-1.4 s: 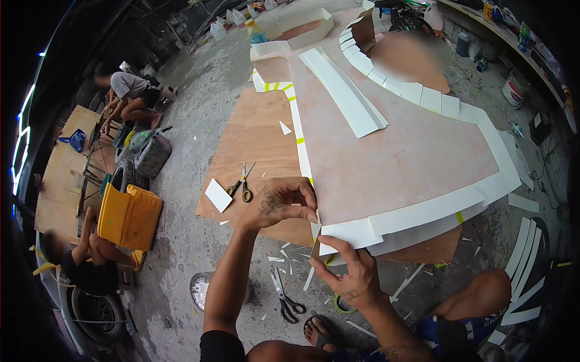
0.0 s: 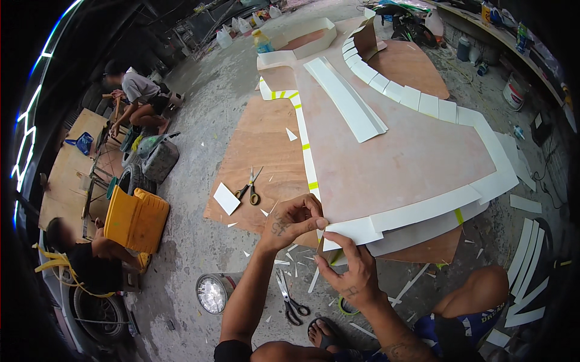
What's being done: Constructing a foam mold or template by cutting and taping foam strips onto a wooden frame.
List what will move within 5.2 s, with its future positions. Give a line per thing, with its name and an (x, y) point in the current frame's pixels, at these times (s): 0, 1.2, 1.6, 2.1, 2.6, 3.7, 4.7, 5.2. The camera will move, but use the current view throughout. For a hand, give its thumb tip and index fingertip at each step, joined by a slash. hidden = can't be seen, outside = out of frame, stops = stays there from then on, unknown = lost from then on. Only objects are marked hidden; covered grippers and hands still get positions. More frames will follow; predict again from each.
left hand: (324, 222)/(317, 220) (322, 222)/(313, 219) (322, 222)/(313, 220) (327, 219)/(317, 221) (334, 218)/(324, 221) (332, 218)/(325, 221) (335, 219)/(322, 220) (361, 269)/(362, 281)
right hand: (318, 260)/(329, 234) (317, 259)/(331, 238) (315, 260)/(329, 238) (321, 257)/(331, 236) (329, 256)/(343, 233) (328, 257)/(341, 236) (396, 257)/(412, 239) (397, 229)/(380, 207)

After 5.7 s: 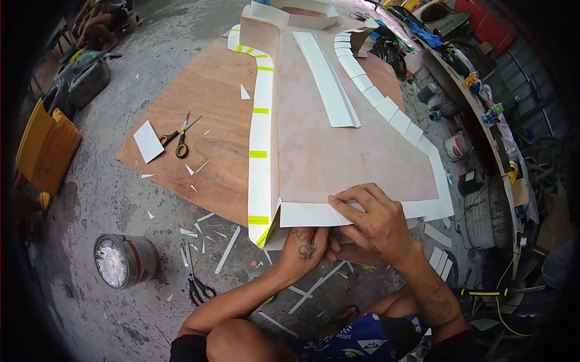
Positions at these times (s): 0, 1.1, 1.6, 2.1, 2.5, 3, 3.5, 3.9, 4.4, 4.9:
white rectangular foam piece: (149, 141) (149, 141) (149, 141) (149, 141) (149, 141) (149, 141) (149, 141) (149, 141) (149, 141) (180, 185)
left hand: (328, 220)/(336, 227) (323, 219)/(329, 225) (324, 218)/(332, 223) (320, 219)/(330, 230) (315, 216)/(324, 228) (322, 204)/(323, 231) (322, 215)/(328, 226) (322, 217)/(327, 232) (172, 200)/(175, 198) (139, 144)/(138, 140)
right hand: (343, 226)/(334, 198) (342, 222)/(336, 197) (342, 223)/(338, 197) (341, 223)/(338, 197) (344, 222)/(337, 199) (352, 204)/(329, 187) (343, 220)/(335, 196) (345, 220)/(333, 194) (321, 243)/(321, 187) (275, 310)/(275, 295)

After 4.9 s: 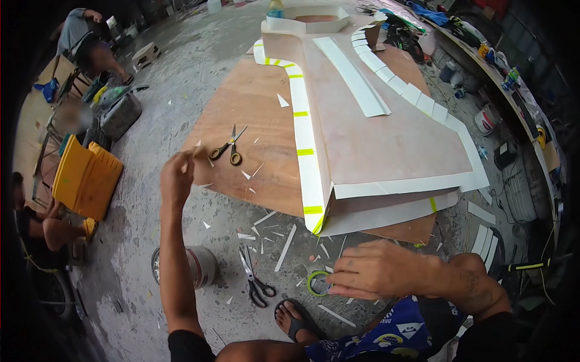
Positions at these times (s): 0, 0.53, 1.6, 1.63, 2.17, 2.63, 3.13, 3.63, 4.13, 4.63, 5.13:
white rectangular foam piece: (242, 190) (313, 242) (361, 231) (361, 233) (319, 237) (340, 253) (293, 210) (295, 185) (310, 221) (364, 230) (368, 222)
left hand: (192, 160)/(190, 156) (300, 216)/(301, 212) (331, 229)/(335, 234) (324, 227)/(327, 233) (308, 253)/(310, 234) (320, 252)/(318, 232) (266, 206)/(279, 197) (283, 209)/(293, 207) (317, 248)/(320, 227) (301, 227)/(299, 218) (306, 225)/(307, 218)
right hand: (338, 287)/(338, 273) (357, 217)/(354, 184) (368, 233)/(368, 233) (367, 234)/(368, 233) (375, 232)/(352, 239) (345, 250)/(346, 245) (359, 216)/(357, 187) (354, 209)/(351, 184) (347, 243)/(347, 217) (369, 220)/(359, 221) (373, 210)/(363, 210)

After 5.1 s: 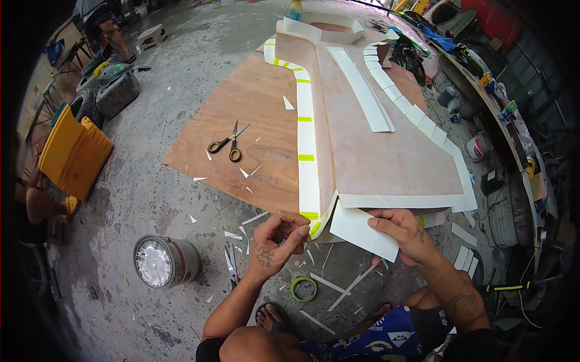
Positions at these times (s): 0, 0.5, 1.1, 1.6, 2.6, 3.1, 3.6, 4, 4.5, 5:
left hand: (304, 229)/(304, 222) (305, 225)/(306, 220) (307, 225)/(309, 220) (309, 226)/(313, 220) (322, 231)/(321, 210) (318, 233)/(317, 210) (329, 242)/(324, 200) (336, 246)/(336, 194) (333, 242)/(328, 197) (332, 236)/(330, 200)

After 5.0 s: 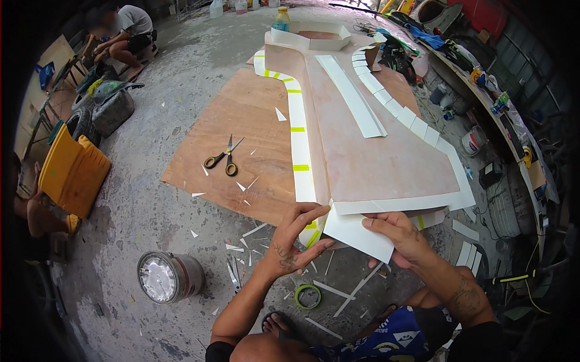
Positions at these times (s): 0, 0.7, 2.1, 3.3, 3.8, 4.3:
left hand: (331, 243)/(327, 208) (327, 239)/(320, 216) (327, 234)/(321, 219) stops

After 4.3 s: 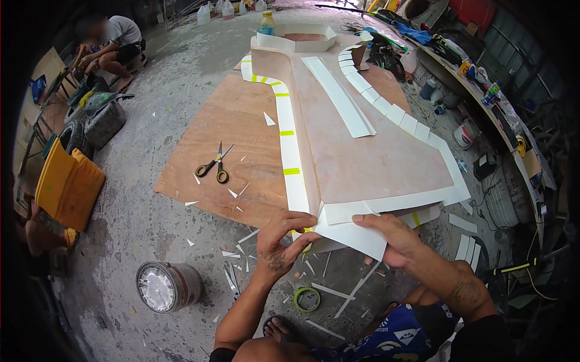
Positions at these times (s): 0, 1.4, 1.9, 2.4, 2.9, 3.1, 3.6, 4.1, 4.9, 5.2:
white rectangular foam piece: (352, 235) (351, 230) (351, 230) (350, 232) (354, 230) (355, 232) (355, 231) (347, 227) (346, 221) (353, 224)
left hand: (317, 235)/(311, 222) (318, 233)/(328, 219) (321, 230)/(332, 206) (325, 227)/(333, 205) (330, 224)/(337, 201) (331, 225)/(338, 203) (327, 229)/(339, 212) (287, 242)/(278, 201) (212, 168)/(199, 165) (222, 243)/(215, 246)
right hand: (358, 216)/(347, 223) (356, 217)/(346, 224) (354, 217)/(344, 226) (353, 216)/(342, 224) (356, 209)/(342, 219) (358, 210)/(343, 219) (355, 211)/(343, 219) (358, 210)/(342, 219) (362, 208)/(341, 217) (376, 212)/(348, 222)

